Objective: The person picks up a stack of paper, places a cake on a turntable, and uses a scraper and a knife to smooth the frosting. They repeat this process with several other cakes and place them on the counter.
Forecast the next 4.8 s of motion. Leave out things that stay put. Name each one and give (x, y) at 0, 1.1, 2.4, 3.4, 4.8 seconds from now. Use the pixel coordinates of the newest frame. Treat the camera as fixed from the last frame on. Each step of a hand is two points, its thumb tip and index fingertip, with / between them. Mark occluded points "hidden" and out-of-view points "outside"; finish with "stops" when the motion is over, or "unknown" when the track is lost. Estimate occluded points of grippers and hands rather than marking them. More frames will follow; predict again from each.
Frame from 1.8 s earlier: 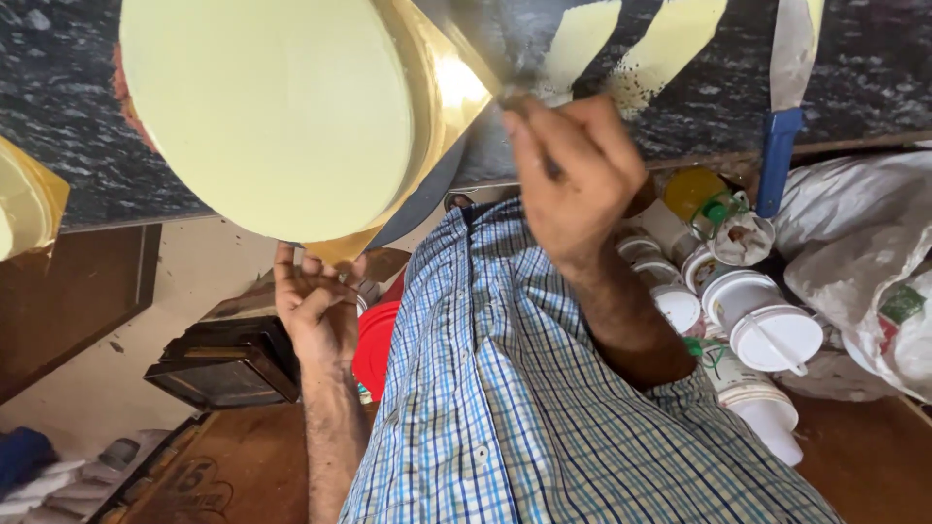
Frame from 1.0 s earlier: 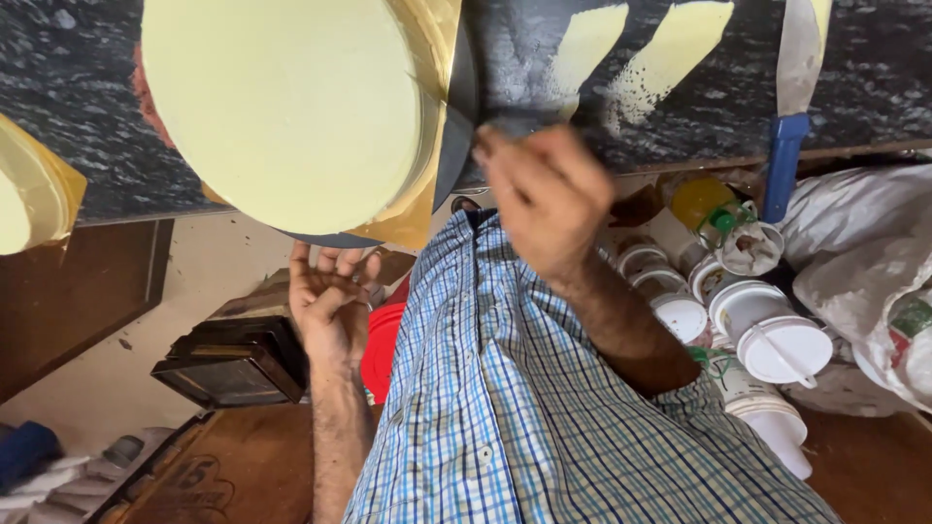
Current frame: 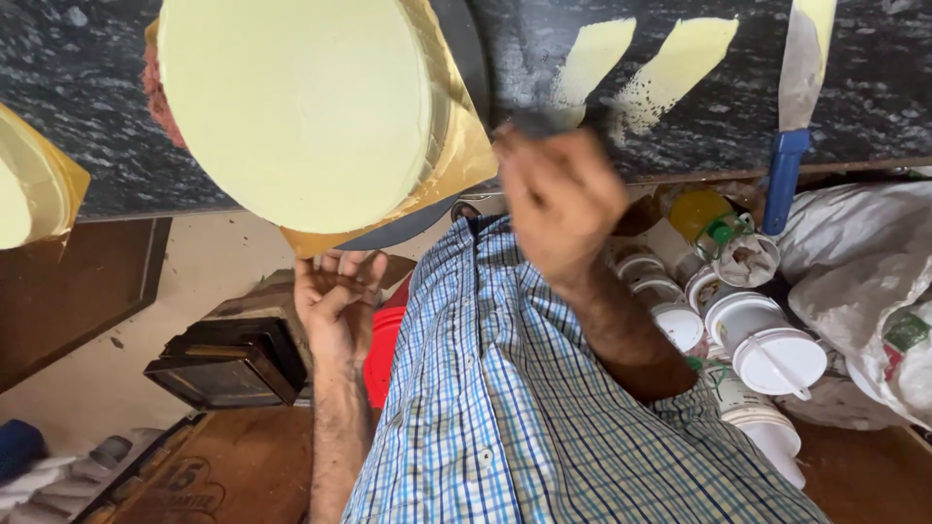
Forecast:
smooth pale yellow cake on gold board: (309, 99) (286, 78) (63, 107) stops
pale yellow frosted cake on gold board: (26, 180) (26, 180) outside outside outside
dark round cake turntable: (349, 114) outside stops
dark rectangular metal scraper: (527, 127) outside outside hidden hidden
blue-handled palette knife: (797, 109) (797, 109) hidden outside outside
left hand: (353, 286)/(320, 234) (194, 278)/(189, 262) (57, 407)/(33, 377) (358, 169)/(363, 141) (357, 125)/(367, 98)
right hand: (509, 142)/(518, 133) (495, 131)/(495, 85) (304, 166)/(295, 141) outside (670, 96)/(699, 83)

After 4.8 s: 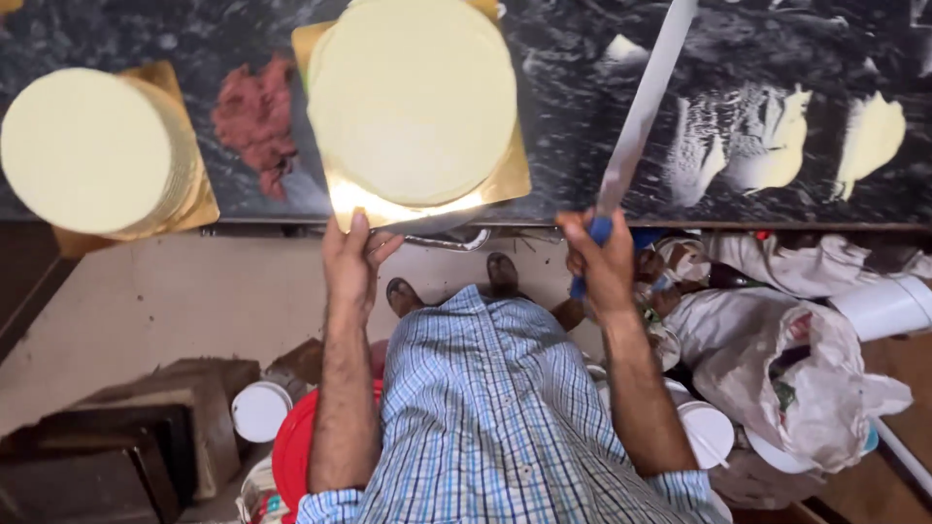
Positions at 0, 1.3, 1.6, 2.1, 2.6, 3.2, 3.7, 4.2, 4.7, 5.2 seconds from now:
pale yellow frosted cake on gold board: (414, 99) (419, 102) (419, 103) (418, 101) (429, 106) (428, 114) (437, 107) (433, 105) (436, 103) (443, 93)
dark round cake turntable: (415, 124) (415, 124) (415, 124) (398, 130) (409, 132) (414, 140) (426, 136) (424, 131) (430, 130) (437, 120)
blue-handled palette knife: (629, 148) (602, 80) (561, 111) (481, 158) (481, 173) (500, 166) (543, 148) (525, 162) (486, 180) (538, 142)
left hand: (359, 216)/(366, 201) (347, 198)/(353, 192) (345, 194)/(345, 184) (396, 220)/(389, 203) (380, 255)/(358, 206) (442, 286)/(439, 241) (295, 177)/(314, 167) (404, 229)/(404, 215) (402, 255)/(380, 209) (316, 177)/(333, 161)
right hand: (572, 227)/(587, 223) (613, 172)/(620, 106) (578, 169)/(578, 132) (534, 211)/(522, 178) (529, 227)/(519, 191) (530, 216)/(522, 181) (562, 211)/(558, 174) (555, 228)/(546, 189) (519, 248)/(510, 209) (560, 212)/(555, 172)

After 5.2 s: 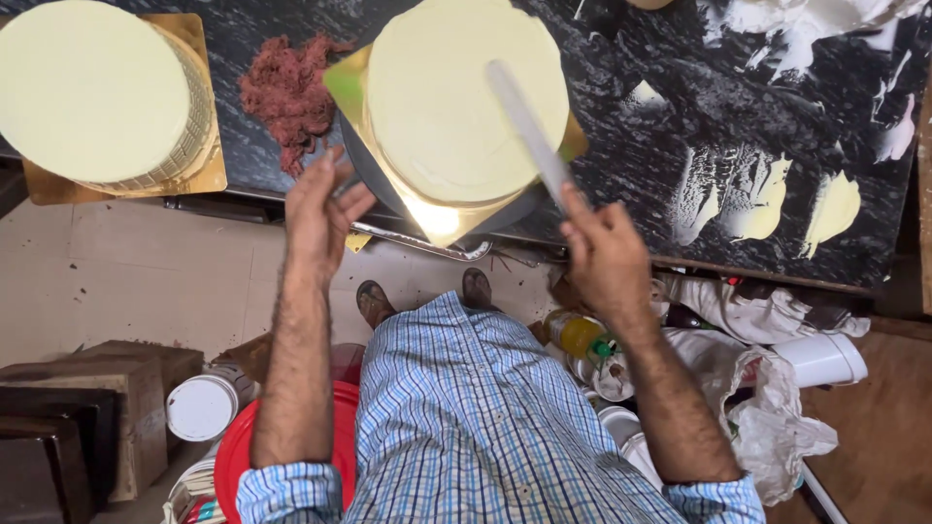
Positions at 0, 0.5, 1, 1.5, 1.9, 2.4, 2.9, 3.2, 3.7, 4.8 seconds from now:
pale yellow frosted cake on gold board: (466, 99) (455, 113) (455, 116) (458, 112) (462, 110) (466, 114) (467, 108) (461, 114) (423, 156) (435, 115)
dark round cake turntable: (456, 124) (446, 134) (447, 134) (448, 133) (455, 129) (456, 132) (457, 130) (453, 124) (430, 151) (429, 138)
dark rectangular metal scraper: hidden hidden hidden hidden hidden hidden hidden hidden (593, 23) (583, 167)
blue-handled palette knife: (546, 160) (560, 162) (518, 184) (511, 180) (449, 197) (592, 121) (463, 200) (656, 159) (656, 193) (656, 193)
left hand: (325, 162)/(341, 150) (336, 153)/(355, 154) (409, 251)/(380, 210) (415, 253)/(381, 211) (456, 301)/(456, 243) (397, 223)/(376, 198) (394, 218)/(381, 191) (386, 224)/(372, 194) (360, 236)/(351, 215) (446, 304)/(439, 241)
right hand: (561, 229)/(561, 189) (578, 232)/(577, 195) (544, 252)/(542, 212) (537, 251)/(535, 210) (488, 275)/(479, 233) (603, 193)/(609, 154) (512, 270)/(501, 235) (633, 222)/(641, 195) (596, 58)/(621, 10) (585, 193)/(580, 172)

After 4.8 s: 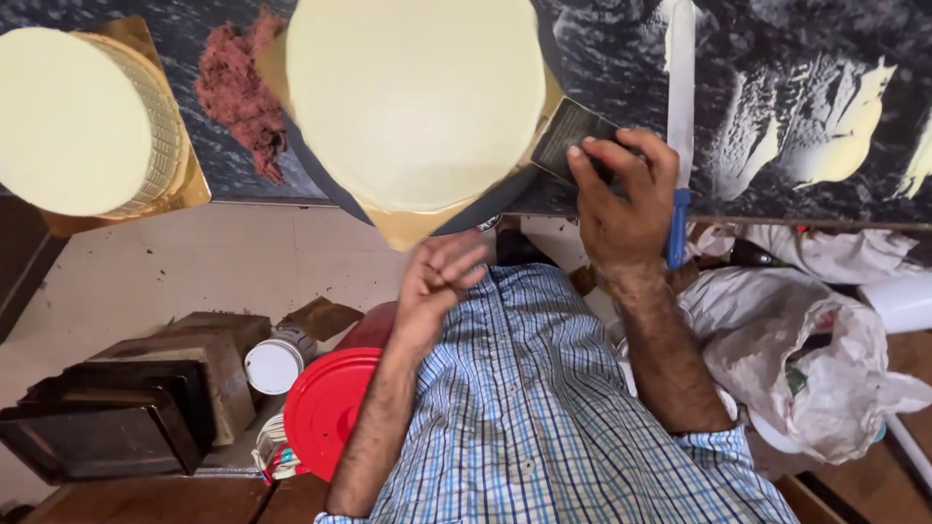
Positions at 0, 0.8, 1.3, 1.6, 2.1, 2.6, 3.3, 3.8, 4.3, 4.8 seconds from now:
dark rectangular metal scraper: (574, 143) (569, 139) (569, 139) (566, 138) (564, 142) (563, 145) (556, 153) (546, 157) (545, 171) (546, 173)
left hand: (451, 292)/(437, 226) (418, 280)/(400, 229) (428, 295)/(415, 232) (429, 292)/(409, 232) (426, 288)/(392, 221) (420, 291)/(395, 233) (435, 300)/(420, 238) (429, 300)/(411, 234) (421, 296)/(406, 233) (418, 293)/(404, 246)
right hand: (580, 170)/(569, 150) (575, 167)/(566, 147) (574, 168)/(568, 148) (572, 167)/(566, 146) (571, 170)/(564, 148) (570, 176)/(564, 150) (562, 193)/(560, 158) (558, 200)/(559, 165) (560, 200)/(559, 172) (562, 204)/(557, 177)

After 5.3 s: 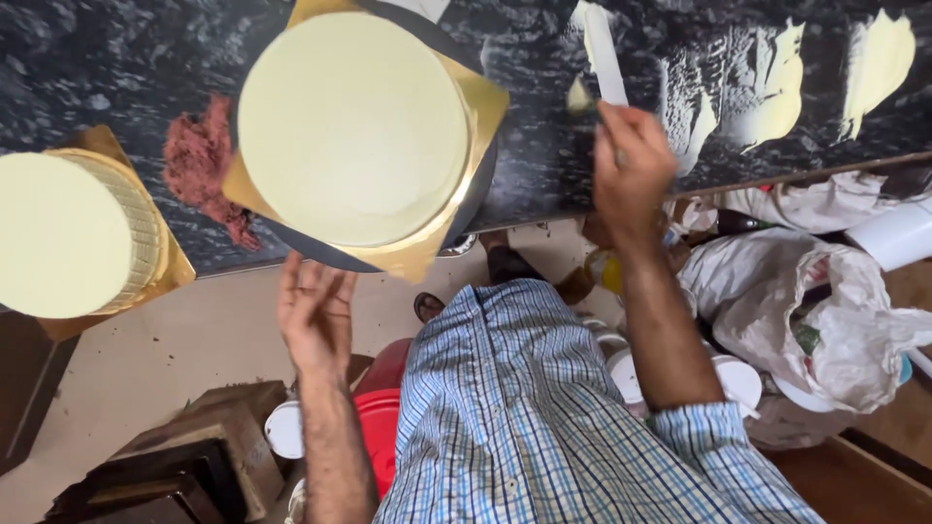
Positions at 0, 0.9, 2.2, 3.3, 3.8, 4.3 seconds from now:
pale yellow frosted cake on gold board: (357, 134) (346, 182) (307, 218) (316, 204) (333, 146) (334, 131)
dark round cake turntable: (367, 141) (354, 168) (346, 225) (358, 216) (362, 161) (365, 159)
dark rectangular metal scraper: (588, 102) outside stops
white triangular comb scraper: (425, 7) outside (466, 233) (475, 240) (593, 151) (747, 145)
left hand: (322, 288)/(303, 253) (296, 272)/(316, 261) (391, 362)/(366, 319) (391, 366)/(363, 318) (304, 286)/(305, 261) (296, 248)/(306, 235)
right hand: (591, 135)/(590, 124) (434, 40)/outside (476, 263)/(479, 240) (480, 273)/(484, 251) (584, 198)/(583, 188) (735, 196)/(732, 199)

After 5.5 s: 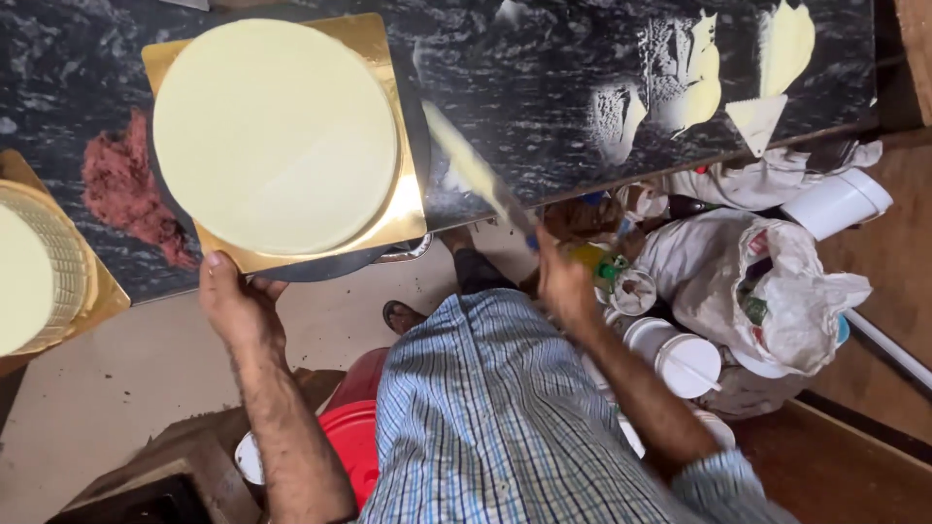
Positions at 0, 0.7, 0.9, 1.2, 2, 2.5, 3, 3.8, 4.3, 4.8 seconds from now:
pale yellow frosted cake on gold board: (278, 140) (290, 178) (291, 187) (280, 175) (288, 177) (277, 175) (287, 177) (288, 183) (288, 179) (295, 178)
dark round cake turntable: (291, 154) (291, 154) (291, 154) (291, 154) (286, 193) (282, 187) (290, 188) (301, 193) (304, 188) (302, 182)
dark rectangular metal scraper: hidden outside outside outside (433, 134) (453, 78) (427, 134) (432, 146) (436, 150) (563, 153)
blue-handled palette knife: (492, 189) (642, 113) stops
left hand: (210, 256)/(231, 237) (223, 285)/(239, 264) (231, 297)/(244, 278) (208, 288)/(222, 265) (147, 241)/(179, 221) (360, 314)/(343, 291) (326, 330)/(276, 286) (401, 339)/(368, 276) (422, 336)/(399, 275) (335, 337)/(311, 297)
right hand: (544, 256)/(546, 227) (527, 81)/(542, 59) (422, 1)/outside (412, 7)/outside (444, 128)/(444, 106) (456, 98)/(458, 88) (435, 134)/(436, 117) (442, 147)/(445, 134) (446, 155)/(451, 137) (563, 140)/(559, 134)

